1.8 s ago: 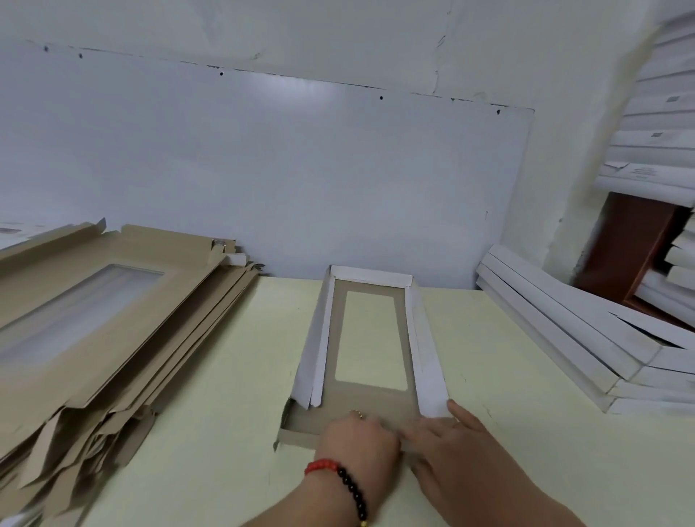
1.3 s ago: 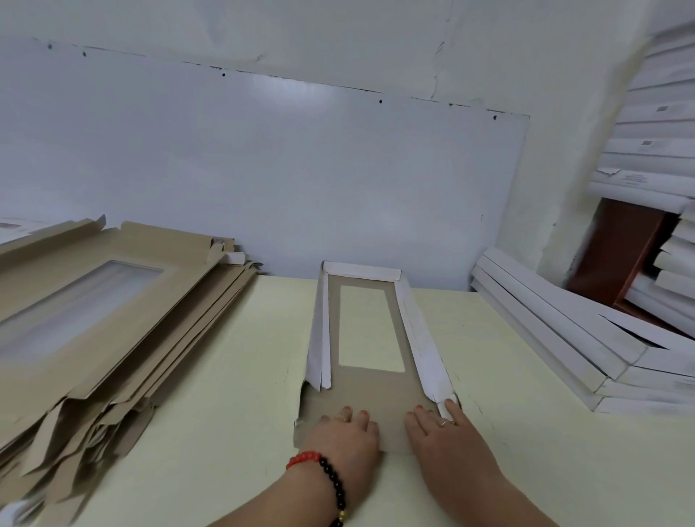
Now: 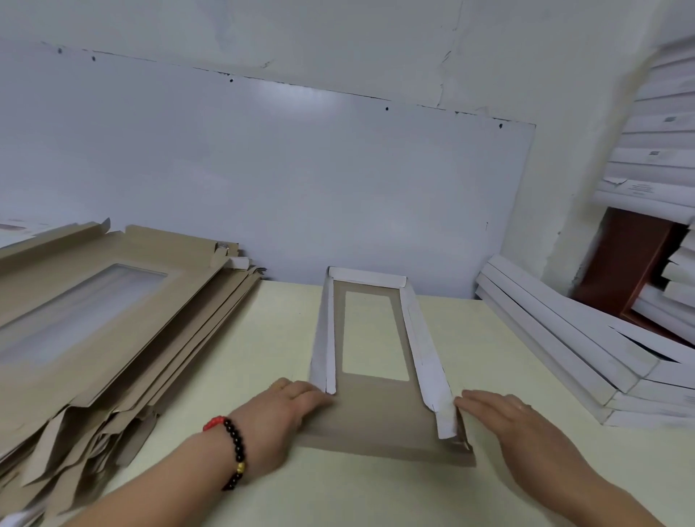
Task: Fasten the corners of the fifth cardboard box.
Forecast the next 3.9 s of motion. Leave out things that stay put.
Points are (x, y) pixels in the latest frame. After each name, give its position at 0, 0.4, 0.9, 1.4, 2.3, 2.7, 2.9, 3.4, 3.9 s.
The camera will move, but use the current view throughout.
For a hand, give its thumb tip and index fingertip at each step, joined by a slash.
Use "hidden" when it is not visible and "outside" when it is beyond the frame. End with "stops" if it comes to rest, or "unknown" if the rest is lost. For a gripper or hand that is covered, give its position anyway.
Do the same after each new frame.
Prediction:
left hand: (293, 416)/(337, 386) (287, 389)/(332, 377) (291, 388)/(309, 391) (284, 393)/(307, 400) (301, 398)/(306, 406) (303, 394)/(303, 402) (303, 391)/(298, 398) (304, 388)/(297, 399) (295, 422)/(305, 425)
right hand: (522, 434)/(449, 392) (458, 412)/(422, 407) (471, 408)/(451, 419) (473, 413)/(453, 424) (412, 420)/(436, 411) stops

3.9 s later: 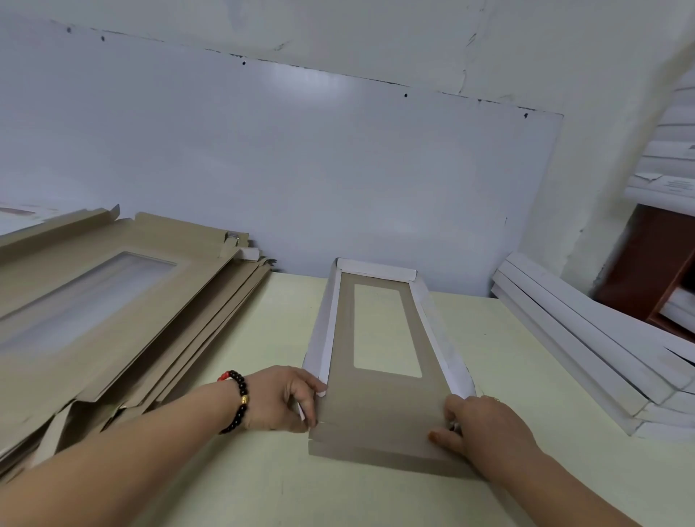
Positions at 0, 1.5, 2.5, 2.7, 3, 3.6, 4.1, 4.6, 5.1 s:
left hand: (306, 422)/(317, 425) (320, 386)/(328, 389) (334, 385)/(334, 391) (328, 386)/(357, 372) (327, 384)/(333, 388) (305, 411)/(343, 378) (333, 389)/(341, 379) (332, 376)/(337, 383) (333, 377)/(326, 354)
right hand: (426, 424)/(451, 418) (482, 425)/(453, 429) (467, 415)/(444, 399) (473, 408)/(450, 395) (476, 410)/(456, 405) (485, 461)/(453, 416) (470, 415)/(456, 419) (469, 401)/(469, 399) (459, 390)/(472, 371)

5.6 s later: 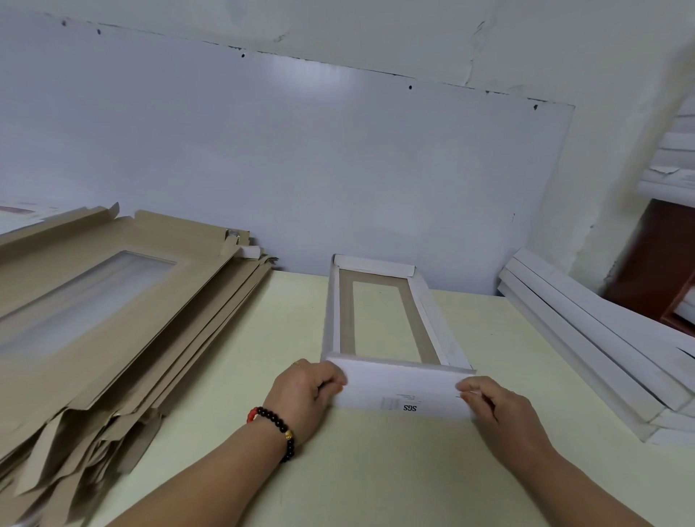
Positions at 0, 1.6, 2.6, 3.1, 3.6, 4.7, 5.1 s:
white and brown cardboard box with window: (388, 332) (390, 333) (392, 341) (391, 340) (389, 340) (391, 341) (367, 337)
left hand: (335, 382)/(345, 385) (349, 391)/(348, 405) (346, 410)/(359, 402) unknown
right hand: (465, 397)/(457, 397) (424, 410)/(429, 416) (371, 384)/(361, 388) (355, 386)/(347, 387) (343, 395)/(329, 389) (439, 445)/(443, 444) (396, 448)/(414, 450)

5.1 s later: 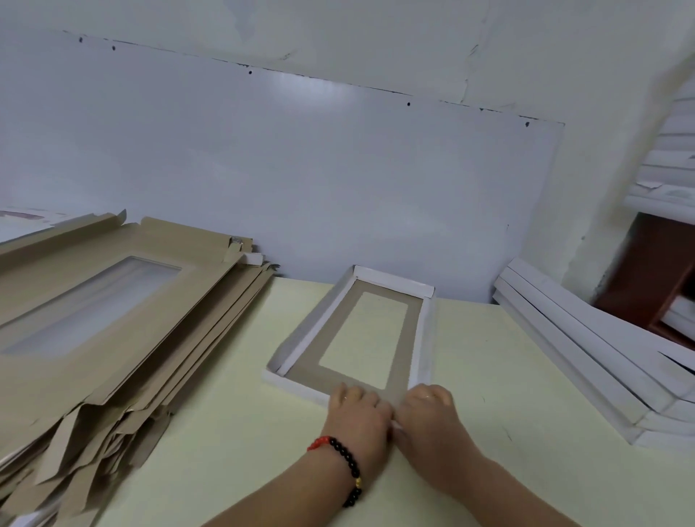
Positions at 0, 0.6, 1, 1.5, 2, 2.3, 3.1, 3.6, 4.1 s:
white and brown cardboard box with window: (367, 340) (364, 341) (371, 344) (376, 343) (375, 344) (375, 344) (374, 345) (378, 345) (382, 345)
left hand: (373, 416)/(377, 406) (404, 456)/(375, 429) (381, 432)/(360, 423) (362, 434)/(355, 412) (361, 433)/(354, 413) (368, 431)/(355, 414) (362, 437)/(363, 387) (287, 393)/(303, 379) (333, 399)/(311, 356)
right hand: (394, 447)/(411, 448) (396, 439)/(397, 444) (404, 407)/(384, 385) (394, 418)/(377, 408) (392, 415)/(383, 411) (390, 415)/(374, 419) (344, 434)/(357, 435) (437, 451)/(428, 444) (437, 432)/(456, 376)

